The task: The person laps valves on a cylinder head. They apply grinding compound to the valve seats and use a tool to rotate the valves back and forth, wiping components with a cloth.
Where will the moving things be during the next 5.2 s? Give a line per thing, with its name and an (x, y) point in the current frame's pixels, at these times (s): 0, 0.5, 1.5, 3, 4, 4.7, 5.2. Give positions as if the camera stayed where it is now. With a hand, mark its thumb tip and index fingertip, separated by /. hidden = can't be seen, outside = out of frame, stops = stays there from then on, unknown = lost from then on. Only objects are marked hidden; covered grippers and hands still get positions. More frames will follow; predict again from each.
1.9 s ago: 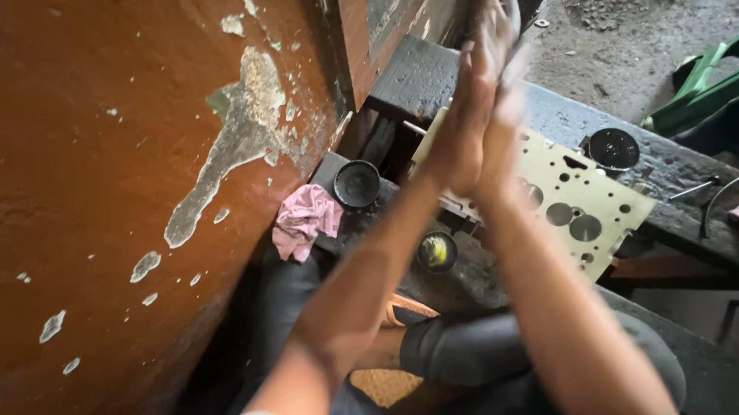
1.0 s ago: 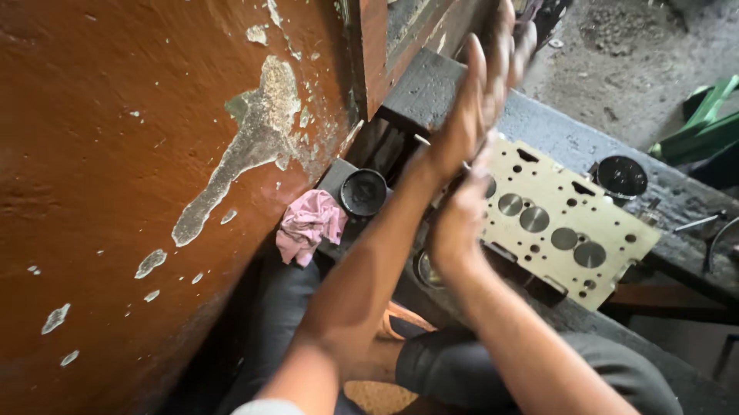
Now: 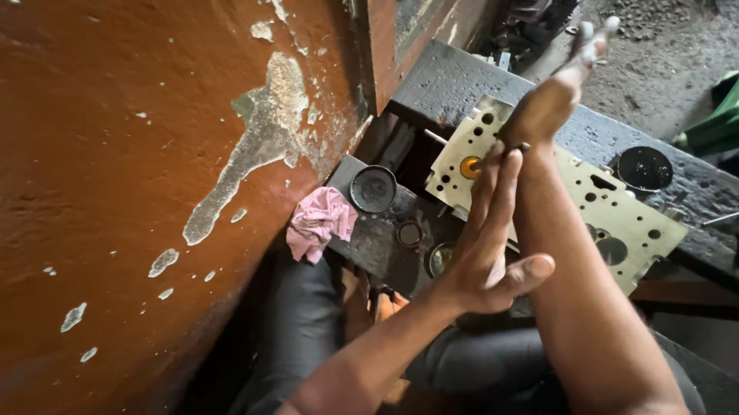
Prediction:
valve lapping stick with orange suction cup: (497, 158) (510, 139) (469, 165) (481, 156) (489, 136) (515, 127) (481, 148)
left hand: (510, 188)/(495, 128) (518, 153)/(500, 80) (349, 194)/(363, 170) (466, 183)/(454, 135) (489, 138)/(488, 63) (522, 201)/(500, 124) (403, 226)/(408, 169)
right hand: (571, 64)/(577, 45) (548, 98)/(561, 67) (478, 87)/(491, 139) (587, 64)/(554, 31) (525, 112)/(532, 82) (564, 82)/(534, 67) (532, 73)/(525, 62)

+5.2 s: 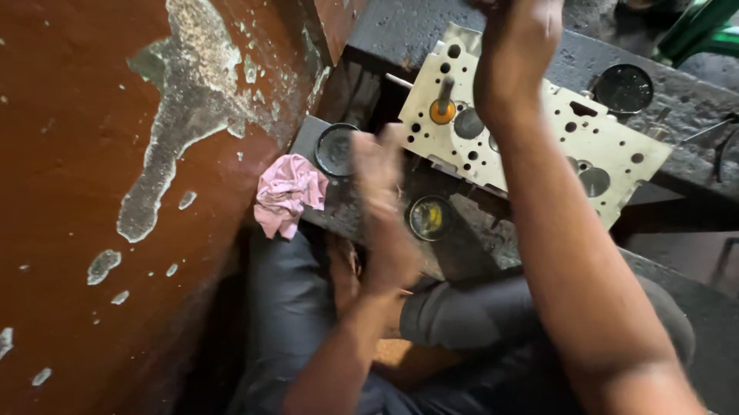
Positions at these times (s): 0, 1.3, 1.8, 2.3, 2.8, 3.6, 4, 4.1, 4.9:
valve lapping stick with orange suction cup: (445, 98) (464, 96) (441, 104) (452, 105) (466, 83) (457, 91) (442, 109) (439, 115) (432, 114)
left hand: (361, 196)/(366, 130) (451, 84)/(446, 13) (454, 24)/outside (431, 53)/outside (470, 121)/(436, 38) (433, 29)/outside (352, 195)/(340, 172) (306, 169)/(300, 162) (300, 166)/(300, 173)
right hand: outside (465, 51)/(515, 3) (465, 91)/(470, 61) (487, 49)/(477, 34) (510, 33)/outside (501, 59)/(500, 22) (476, 60)/(458, 30) (442, 114)/(429, 84) (422, 111)/(437, 96)

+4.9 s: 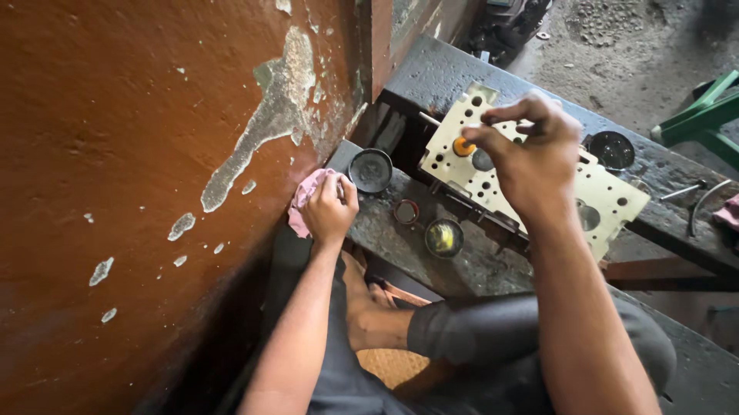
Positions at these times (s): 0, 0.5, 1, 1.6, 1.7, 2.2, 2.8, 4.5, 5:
valve lapping stick with orange suction cup: (475, 135) (475, 134) (475, 136) (472, 137) (474, 138) (476, 132) (521, 123) (504, 122) (498, 132)
left hand: (343, 176)/(341, 182) (344, 177)/(343, 183) (347, 181)/(346, 185) (346, 177)/(346, 180) (344, 175)/(345, 174) (500, 44)/(512, 7) (571, 194)/(528, 100) (533, 182)/(497, 116) (358, 207)/(341, 190)
right hand: (470, 129)/(482, 120) (471, 126)/(487, 124) (487, 117)/(475, 118) (494, 63)/(490, 111) (508, 71)/(501, 122) (513, 113)/(529, 80) (573, 74)/(574, 52) (558, 60)/(558, 53) (505, 112)/(505, 104)

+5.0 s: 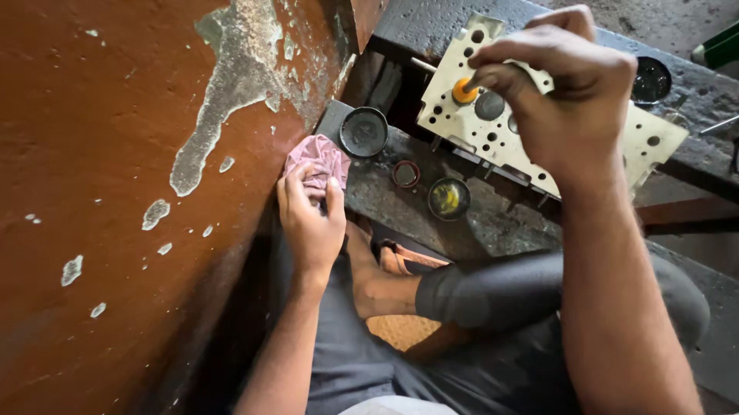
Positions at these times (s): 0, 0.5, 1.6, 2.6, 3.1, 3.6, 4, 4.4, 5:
valve lapping stick with orange suction cup: (475, 83) (461, 84) (468, 83) (468, 83) (468, 83) (464, 88) (461, 92) (457, 82) (463, 92)
left hand: (336, 182)/(316, 164) (345, 201)/(329, 186) (319, 184)/(302, 165) (317, 179)/(305, 158) (313, 178)/(302, 179) (310, 180)/(295, 176) (310, 181)/(294, 175) (310, 180)/(294, 174) (310, 181)/(290, 167)
right hand: (478, 58)/(478, 48) (436, 108)/(468, 57) (582, 294)/(579, 294) (557, 302)/(560, 298) (573, 261)/(581, 250) (430, 108)/(427, 76) (451, 74)/(444, 61) (453, 79)/(476, 57) (465, 78)/(458, 77)

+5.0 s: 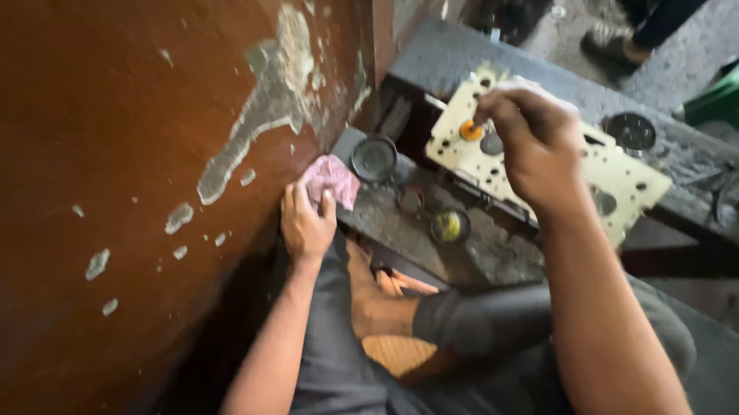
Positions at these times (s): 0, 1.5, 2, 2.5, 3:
valve lapping stick with orange suction cup: (479, 122) (486, 127) (486, 122) (515, 106) (498, 124)
left hand: (326, 193)/(308, 178) (337, 182)/(314, 164) (505, 36)/outside (522, 73)/(505, 24) (562, 170)/(517, 77)
right hand: (490, 108)/(483, 108) (544, 40)/(535, 95) (535, 66)/(517, 73) (550, 69)/(536, 55) (586, 23)/outside

